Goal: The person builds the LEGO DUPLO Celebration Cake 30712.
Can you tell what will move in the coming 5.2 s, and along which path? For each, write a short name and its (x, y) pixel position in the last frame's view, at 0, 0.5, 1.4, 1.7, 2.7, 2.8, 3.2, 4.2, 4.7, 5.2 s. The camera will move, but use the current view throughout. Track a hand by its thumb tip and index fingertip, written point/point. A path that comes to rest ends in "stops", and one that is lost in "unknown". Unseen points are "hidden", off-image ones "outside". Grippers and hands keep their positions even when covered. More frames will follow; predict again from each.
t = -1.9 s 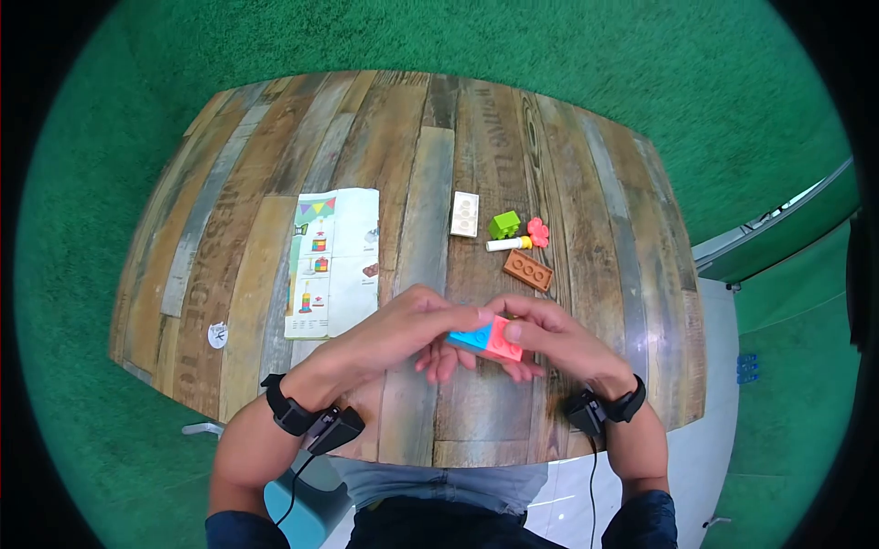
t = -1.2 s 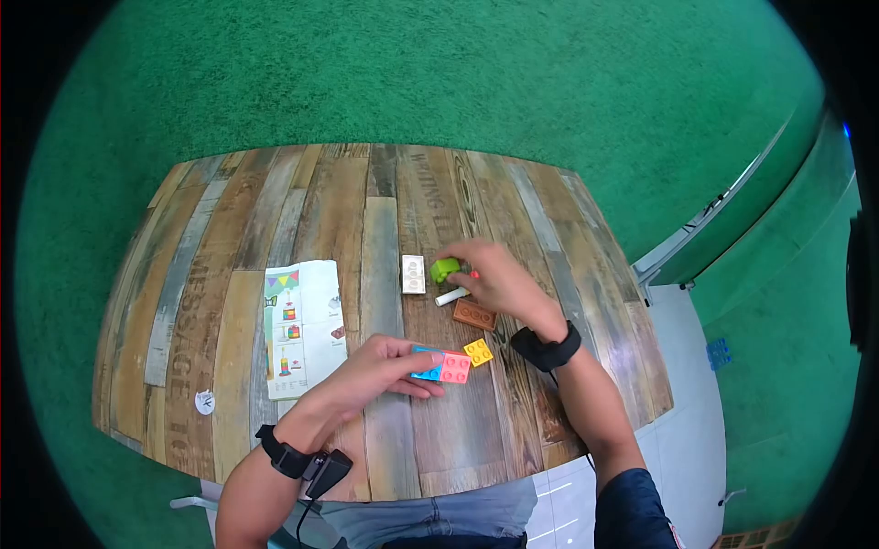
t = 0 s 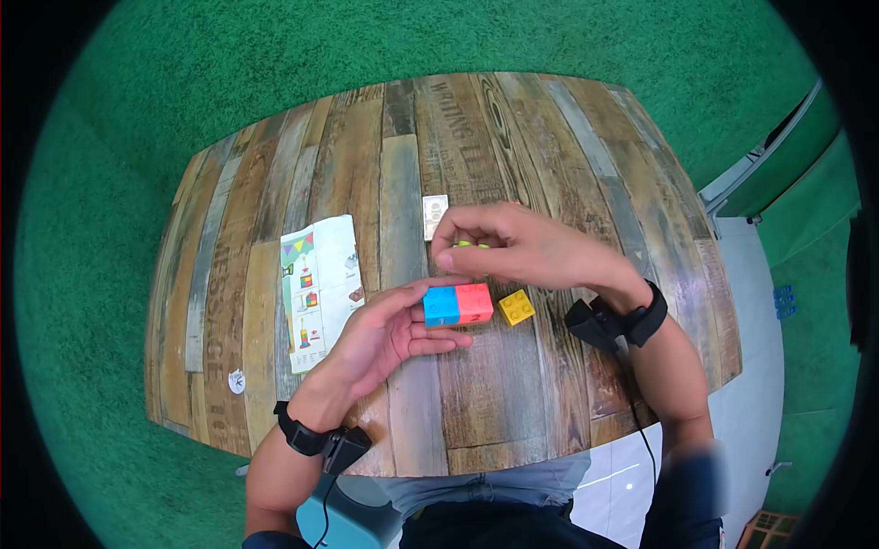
blue and coral brick base: (457, 305) (459, 306) (457, 310) (458, 314) (456, 322) (456, 322) (459, 319) (454, 307) (456, 314) (456, 317)
lime green brick: (471, 247) (461, 261) (443, 283) (443, 291) (441, 301) (442, 302) (442, 298) stops
yellow brick: (516, 307) (516, 307) (516, 307) (516, 307) (516, 307) (516, 307) (516, 307) (483, 263) (471, 287) (473, 290)
right hand: (443, 263)/(455, 268) (455, 241)/(477, 266) (467, 289)/(434, 256) (464, 297)/(438, 274) (457, 307)/(436, 288) (458, 306)/(437, 287) (471, 307)/(449, 277) (499, 273)/(480, 244) (488, 292)/(469, 271) (486, 296)/(470, 277)

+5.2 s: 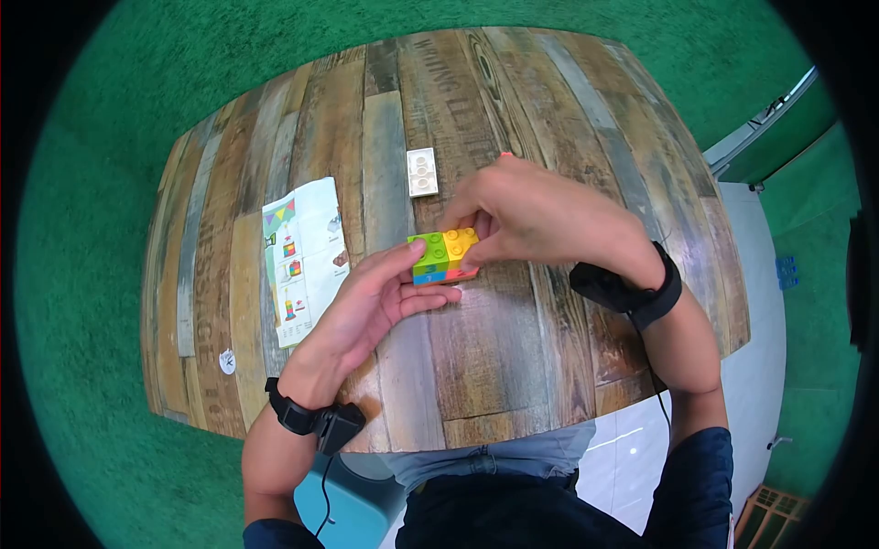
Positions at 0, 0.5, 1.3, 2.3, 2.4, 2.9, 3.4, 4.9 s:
blue and coral brick base: (445, 276) (442, 277) (439, 269) (412, 274) (413, 275) (430, 270) (447, 269) (443, 285)
lime green brick: (427, 253) (429, 255) (418, 247) (373, 259) (374, 260) (401, 256) (428, 253) (425, 279)
yellow brick: (461, 246) (463, 248) (452, 238) (410, 250) (412, 251) (436, 241) (454, 255) hidden
brown flat plate: hidden hidden (509, 214) (508, 212) (508, 212) (487, 206) (462, 225) (444, 251)
left hand: (416, 234)/(450, 245) (418, 238)/(451, 246) (399, 221)/(443, 237) (390, 223)/(421, 239) (392, 223)/(423, 241) (391, 223)/(437, 231) (408, 232)/(449, 233) (416, 232)/(451, 247)
right hand: (476, 251)/(458, 231) (475, 258)/(456, 240) (522, 155)/(508, 127) (535, 226)/(532, 195) (534, 226)/(531, 193) (520, 210)/(504, 178) (478, 240)/(459, 206) (463, 276)/(441, 239)

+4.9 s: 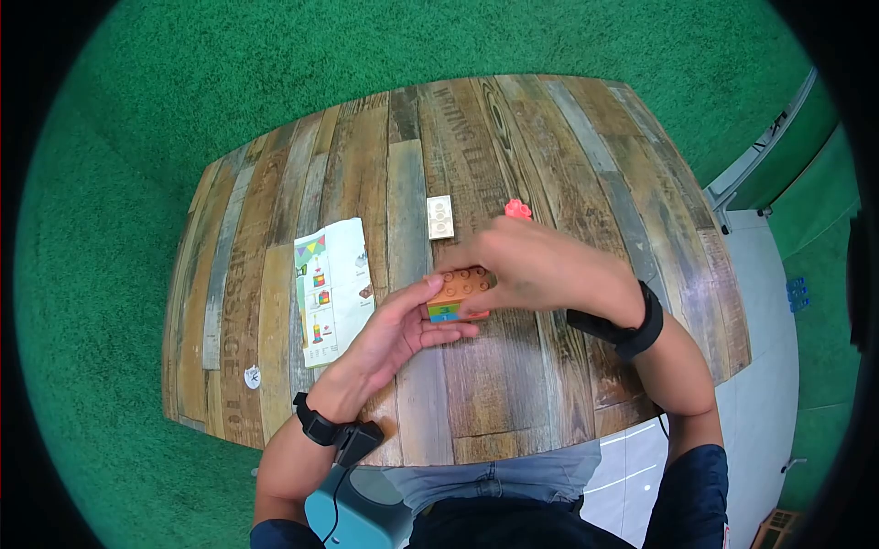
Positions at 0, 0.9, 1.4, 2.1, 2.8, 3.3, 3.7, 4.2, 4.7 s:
brown flat plate: (457, 285) (459, 306) (457, 303) (440, 286) stops
white curved brick: (439, 217) (439, 217) (439, 217) (437, 219) (446, 240) (453, 261) (469, 260) (465, 233) (445, 252)
left hand: (434, 269)/(465, 283) (457, 297)/(472, 296) (454, 298)/(471, 289) (431, 271)/(461, 283) (431, 270)/(458, 283) (430, 269)/(460, 281) (430, 270)/(460, 284) (430, 270)/(459, 280) (420, 258)/(460, 275)
right hand: (473, 308)/(455, 275) (502, 315)/(457, 298) (495, 235)/(468, 212) (487, 268)/(445, 231) (484, 277)/(451, 255) (487, 280)/(467, 258) (491, 276)/(461, 244) (475, 244)/(446, 217) (464, 255)/(433, 242)

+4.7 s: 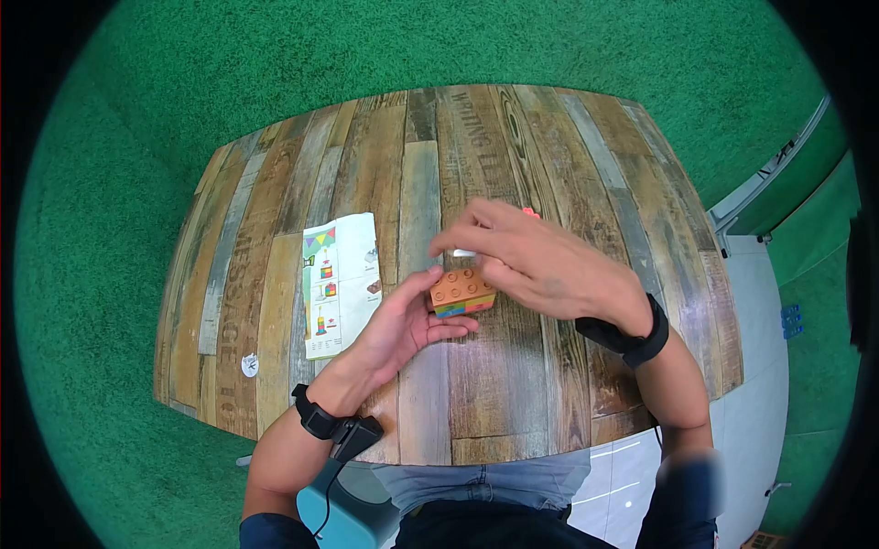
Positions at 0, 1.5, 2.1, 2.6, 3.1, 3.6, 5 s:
blue and coral brick base: (466, 309) (455, 316) (451, 318) (448, 319) (459, 311) stops
brown flat plate: (460, 287) hidden hidden (460, 305) stops
white curved brick: (466, 253) (465, 286) (464, 288) (457, 290) (451, 274) (452, 278) (459, 281)
pink flower piece: (530, 213) (530, 213) (530, 213) (530, 213) hidden hidden (535, 232)
left hand: (436, 257)/(472, 278) (451, 272)/(472, 289) (446, 271)/(472, 290) (446, 271)/(473, 294) (426, 252)/(469, 279) (429, 254)/(470, 278) (434, 258)/(470, 281)
right hand: (483, 257)/(453, 242) (474, 304)/(455, 269) (461, 301)/(457, 270) (466, 308)/(455, 270) (478, 281)/(466, 250) (476, 289)/(466, 258) (542, 232)/(528, 217)

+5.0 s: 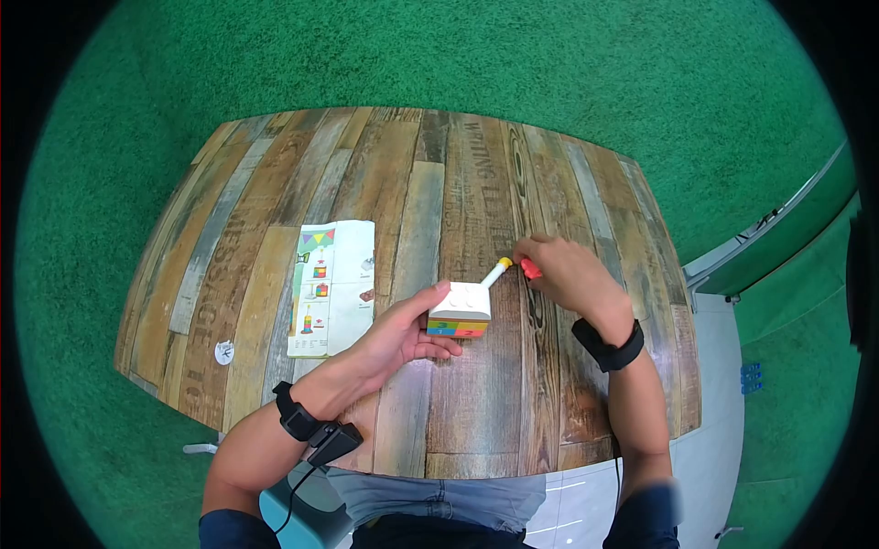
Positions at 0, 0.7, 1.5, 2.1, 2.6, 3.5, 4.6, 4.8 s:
pink flower piece: (530, 268) (499, 263) (476, 284) (467, 294) stops
white candle with yellow flame: (496, 273) (496, 273) (496, 273) (496, 273) (496, 273) (496, 273) (509, 277) (515, 264)
right hand: (535, 268)/(525, 253) (503, 278)/(503, 242) (484, 303)/(470, 254) (480, 316)/(455, 272) (476, 314)/(454, 273) (476, 310)/(474, 277) (518, 276)/(509, 265) (514, 277)/(507, 252)

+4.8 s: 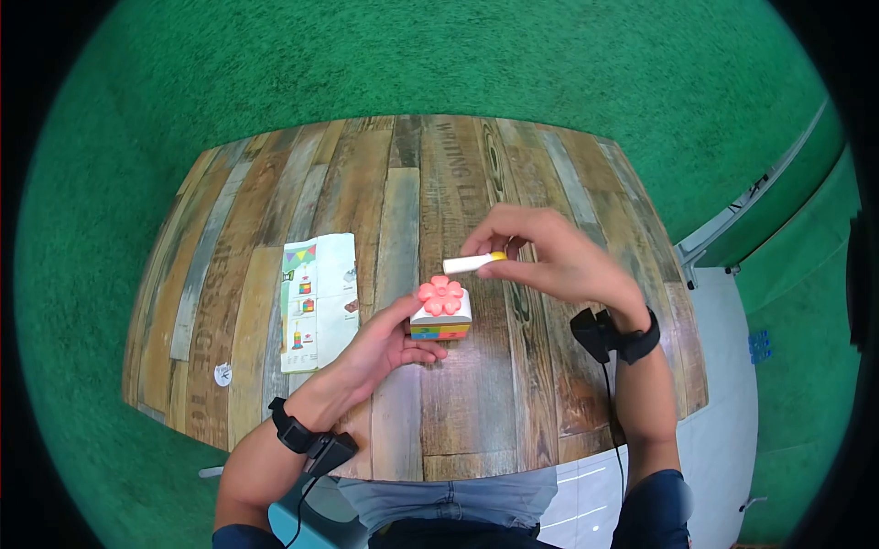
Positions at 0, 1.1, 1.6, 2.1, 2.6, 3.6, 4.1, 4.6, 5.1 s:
blue and coral brick base: (439, 335) (442, 337) (441, 337) (440, 338) (440, 338) (439, 337) (441, 332) (462, 286) (461, 287)
lime green brick: (424, 329) (426, 332) (425, 331) (426, 331) (424, 332) (424, 329) (427, 323) (450, 277) (451, 280)
yellow brick: (455, 328) (457, 331) (456, 330) (455, 331) (455, 331) (454, 329) (456, 321) (476, 278) (471, 281)
brown flat plate: (439, 324) (441, 327) (440, 326) (441, 327) (440, 326) (439, 324) (440, 316) (463, 272) (459, 274)
white curved brick: (441, 314) (443, 319) (442, 318) (441, 320) (441, 317) (440, 315) (433, 304) (458, 261) (458, 263)
pink flower piece: (441, 295) (445, 301) (444, 301) (440, 300) (442, 298) (440, 296) (441, 284) (467, 245) (466, 247)
white candle with yellow flame: (474, 262) (458, 273) (451, 275) (447, 273) (443, 272) (442, 267) (442, 253) (472, 220) (469, 224)
left hand: (414, 287)/(445, 305) (421, 289)/(450, 306) (419, 287)/(449, 310) (418, 285)/(448, 306) (417, 287)/(448, 307) (416, 285)/(447, 305) (414, 281)/(447, 299) (408, 280)/(428, 279) unknown
right hand: (485, 274)/(475, 250) (467, 276)/(453, 243) (462, 282)/(443, 258) (446, 293)/(443, 258) (451, 287)/(430, 264) (454, 296)/(434, 244) (451, 307)/(428, 245) (472, 256)/(466, 201) (475, 272)/(459, 220)

